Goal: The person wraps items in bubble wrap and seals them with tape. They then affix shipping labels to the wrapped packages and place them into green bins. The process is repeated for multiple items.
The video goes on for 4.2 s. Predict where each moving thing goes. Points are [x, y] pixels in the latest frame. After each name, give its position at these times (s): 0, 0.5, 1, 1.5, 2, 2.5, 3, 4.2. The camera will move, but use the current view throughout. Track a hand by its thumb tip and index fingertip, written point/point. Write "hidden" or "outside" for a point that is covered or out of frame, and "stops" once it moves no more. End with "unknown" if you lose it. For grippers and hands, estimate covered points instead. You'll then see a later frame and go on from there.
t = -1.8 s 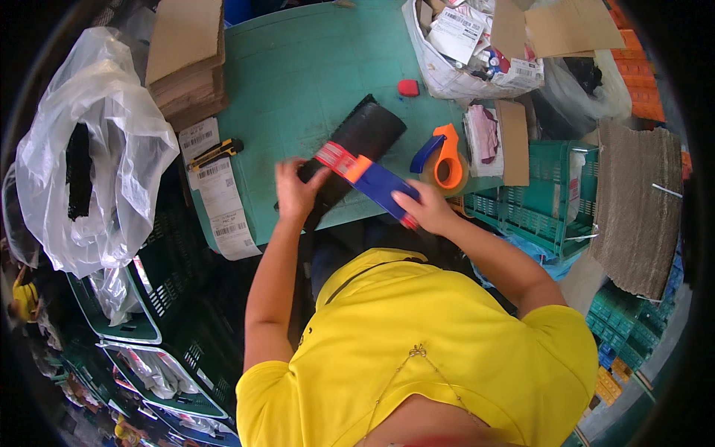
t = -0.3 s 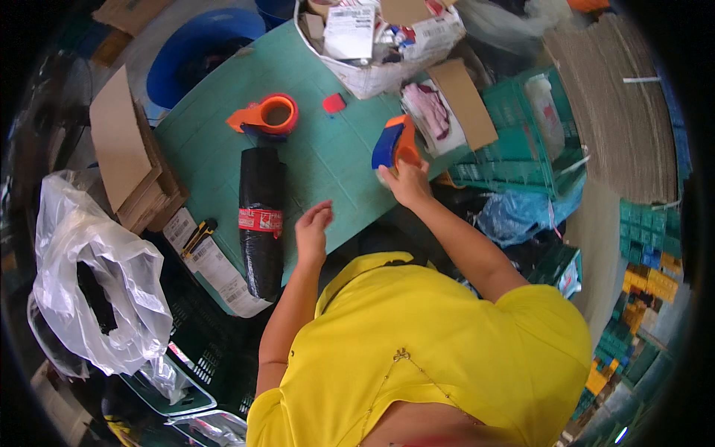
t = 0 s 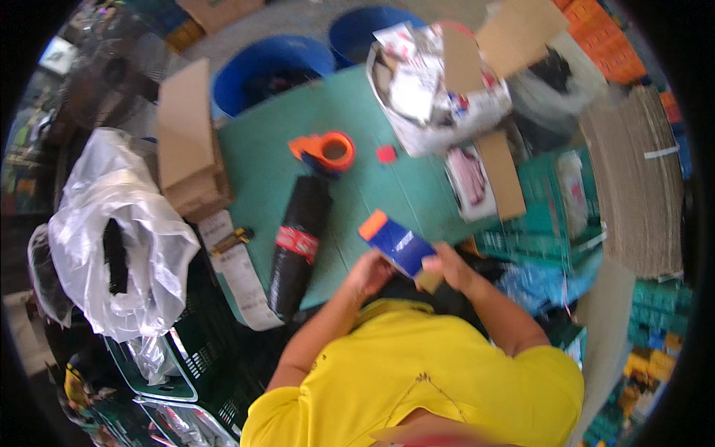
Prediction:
black bubble-wrapped package with red tape: [298, 244] [295, 234] [310, 236] [348, 238] [358, 260] [344, 231] [355, 226] [357, 226]
orange and blue dispenser with clear tape: [400, 248] [395, 245] [405, 211] [416, 198] [392, 275] [384, 241] [403, 278] [402, 267]
left hand: [385, 244]/[396, 239] [330, 221]/[280, 198] [339, 277]/[310, 239] [339, 236]/[328, 219] [353, 246]/[348, 228] [352, 240]/[315, 212] [356, 228]/[347, 204] [351, 226]/[347, 208]
right hand: [425, 263]/[413, 267] [413, 270]/[410, 250] [343, 243]/[337, 222] [398, 215]/[418, 202] [408, 266]/[403, 273] [385, 225]/[384, 229] [403, 262]/[398, 269] [397, 276]/[412, 266]

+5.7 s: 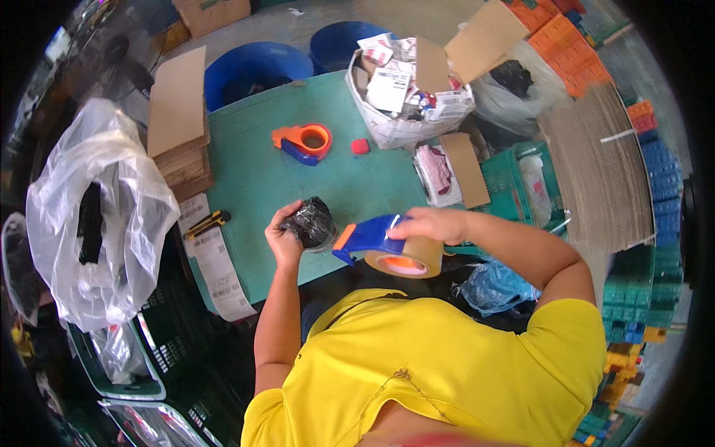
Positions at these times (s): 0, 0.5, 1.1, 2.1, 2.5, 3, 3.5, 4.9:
black bubble-wrapped package with red tape: [312, 223] [322, 220] [312, 209] [299, 215] [285, 212] [284, 200] [308, 227] [314, 232]
orange and blue dispenser with clear tape: [389, 245] [354, 208] [391, 244] [351, 227] [322, 216] [384, 233] [361, 205] [373, 197]
left hand: [300, 222]/[300, 205] [337, 232]/[297, 201] [309, 217]/[301, 197] [301, 221]/[288, 206] [267, 187]/[279, 179] [271, 193]/[260, 211] [286, 216]/[308, 217] [234, 322]/[239, 324]
right hand: [382, 233]/[387, 246] [349, 203]/[348, 198] [387, 229]/[385, 242] [352, 215]/[352, 230] [333, 214]/[330, 217] [401, 238]/[385, 222] [352, 231]/[364, 215] [256, 323]/[248, 324]

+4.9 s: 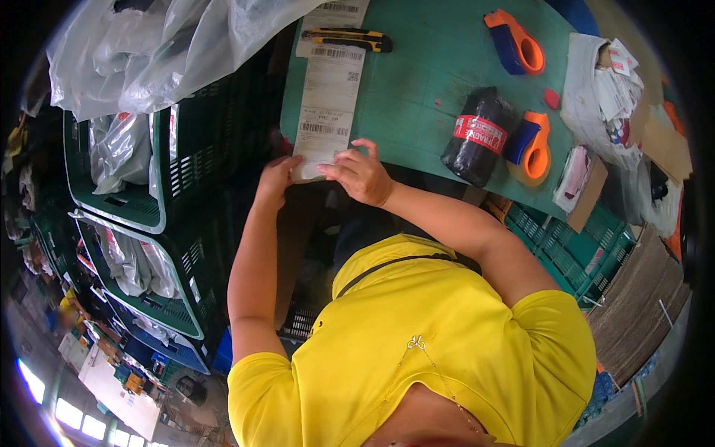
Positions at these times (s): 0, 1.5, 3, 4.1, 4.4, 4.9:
black bubble-wrapped package with red tape: [478, 136] [477, 133] [438, 123] [447, 127] [482, 121] [532, 101]
white shipping label: [320, 145] [487, 141] [437, 115] [444, 124] [480, 120] [529, 98]
small red stamp: [551, 99] [551, 99] [464, 129] [545, 86] stops
left hand: [296, 158]/[299, 162] [473, 184]/[454, 100] [427, 134]/[384, 105] [428, 145]/[387, 113] [457, 134]/[425, 93] outside
right hand: [333, 178]/[325, 175] [492, 101]/[500, 88] [456, 141]/[479, 125] [492, 111]/[468, 124] [510, 126]/[504, 108] [567, 120]/[560, 98]

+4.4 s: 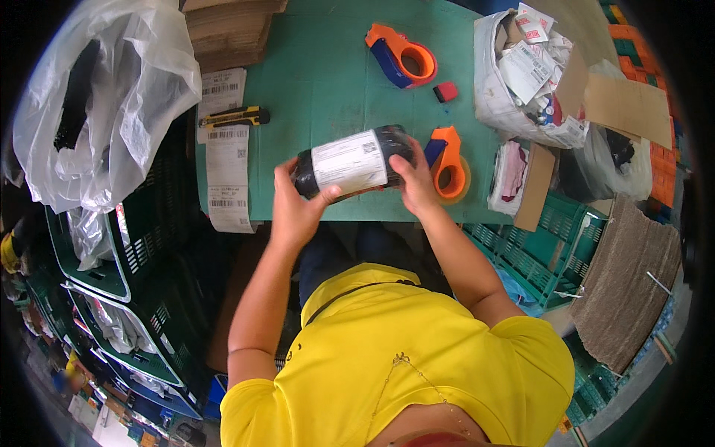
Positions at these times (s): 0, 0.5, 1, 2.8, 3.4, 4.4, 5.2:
black bubble-wrapped package with red tape: [353, 163] [390, 125] [398, 152] hidden hidden hidden hidden
white shipping label: [349, 163] [387, 124] [385, 154] hidden hidden hidden hidden
brown cardboard wrapping sheet: hidden hidden hidden [631, 308] [646, 294] [371, 146] [371, 146]
white plastic pouch with red print: hidden hidden hidden hidden hidden [172, 420] [141, 374]
left hand: [331, 184]/[295, 153] [258, 12]/outside [297, 205]/[291, 189] [413, 200]/[405, 173] [398, 197]/[379, 172] [189, 352]/[187, 351] [137, 363]/[140, 362]
right hand: [393, 155]/[396, 134] [448, 128]/[448, 103] [427, 146]/[445, 119] [649, 309]/[661, 329] [656, 344]/[662, 339] [277, 263]/[252, 255] [158, 328]/[160, 323]

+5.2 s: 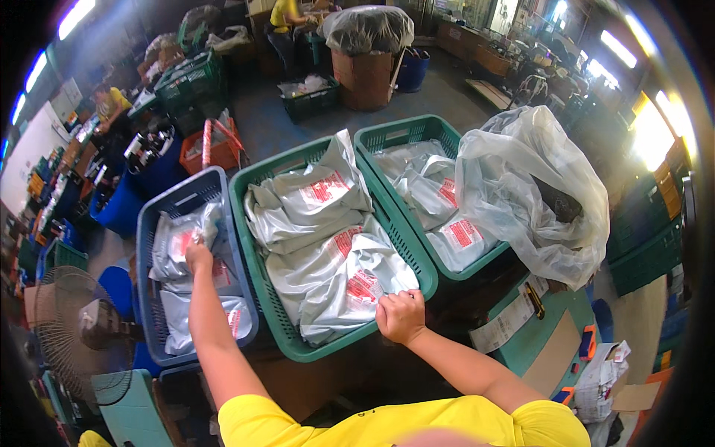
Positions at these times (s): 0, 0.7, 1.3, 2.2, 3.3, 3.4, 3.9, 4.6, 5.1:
orange and blue dispenser with clear tape: [563, 398] [563, 398] [563, 398] [563, 398] [563, 398] [563, 398] [588, 373] [558, 402] [564, 401]
brown cardboard wrapping sheet: [553, 355] [553, 355] [553, 355] [553, 355] [549, 366] [549, 364] [544, 377] [552, 367] [558, 357]
white plastic pouch with red print: [184, 240] [619, 382] [571, 380] [569, 364] [568, 342] [567, 340] [538, 357] [546, 337] [548, 330]
left hand: [195, 234]/[193, 237] [584, 358]/[576, 329] [517, 388]/[524, 391] [526, 358]/[523, 356] [552, 363]/[565, 358] [542, 373]/[563, 360] [531, 387]/[548, 382] [553, 368]/[559, 354] [547, 364]/[562, 344]
right hand: [378, 306]/[383, 307] [583, 374]/[599, 343] [545, 415]/[545, 408] [555, 388]/[558, 389] [558, 371]/[549, 376] [557, 371]/[551, 377] [587, 379]/[579, 379] [568, 402]/[559, 400] [575, 403]/[565, 400]

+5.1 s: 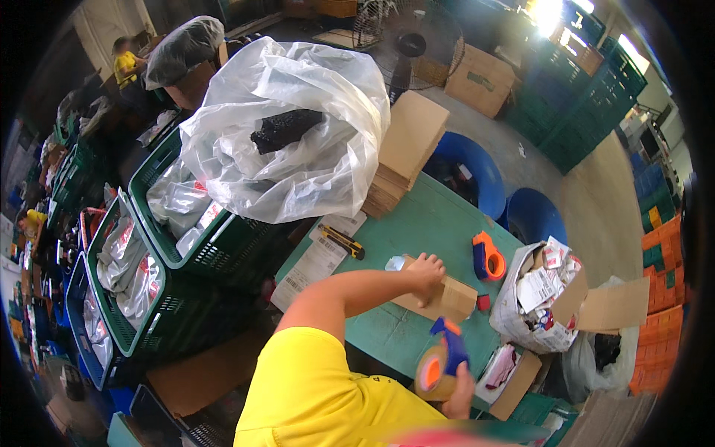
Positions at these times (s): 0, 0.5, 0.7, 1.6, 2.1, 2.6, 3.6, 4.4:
orange and blue dispenser with clear tape: [441, 360] [460, 353] [437, 307] [417, 332] [449, 348] [472, 362] stops
brown cardboard wrapping sheet: [437, 292] [424, 302] [398, 323] [416, 271] [411, 269] [403, 263] [403, 263] hidden
white plastic pouch with red print: [395, 265] [389, 267] [375, 292] [453, 281] [442, 277] [459, 334] hidden hidden
black bubble wrap sheet: hidden hidden hidden hidden hidden hidden [470, 429] [460, 306]
left hand: [417, 305]/[436, 274] [401, 320]/[432, 291] [374, 348]/[392, 333] [410, 248]/[414, 242] [403, 250]/[414, 241] [395, 366]/[406, 354] [485, 438]/[497, 415] [499, 142]/[484, 133]
right hand: [463, 361]/[449, 355] [457, 337]/[452, 338] [441, 319]/[434, 320] [388, 329]/[397, 336] [425, 341]/[439, 343] outside outside/[414, 446] outside

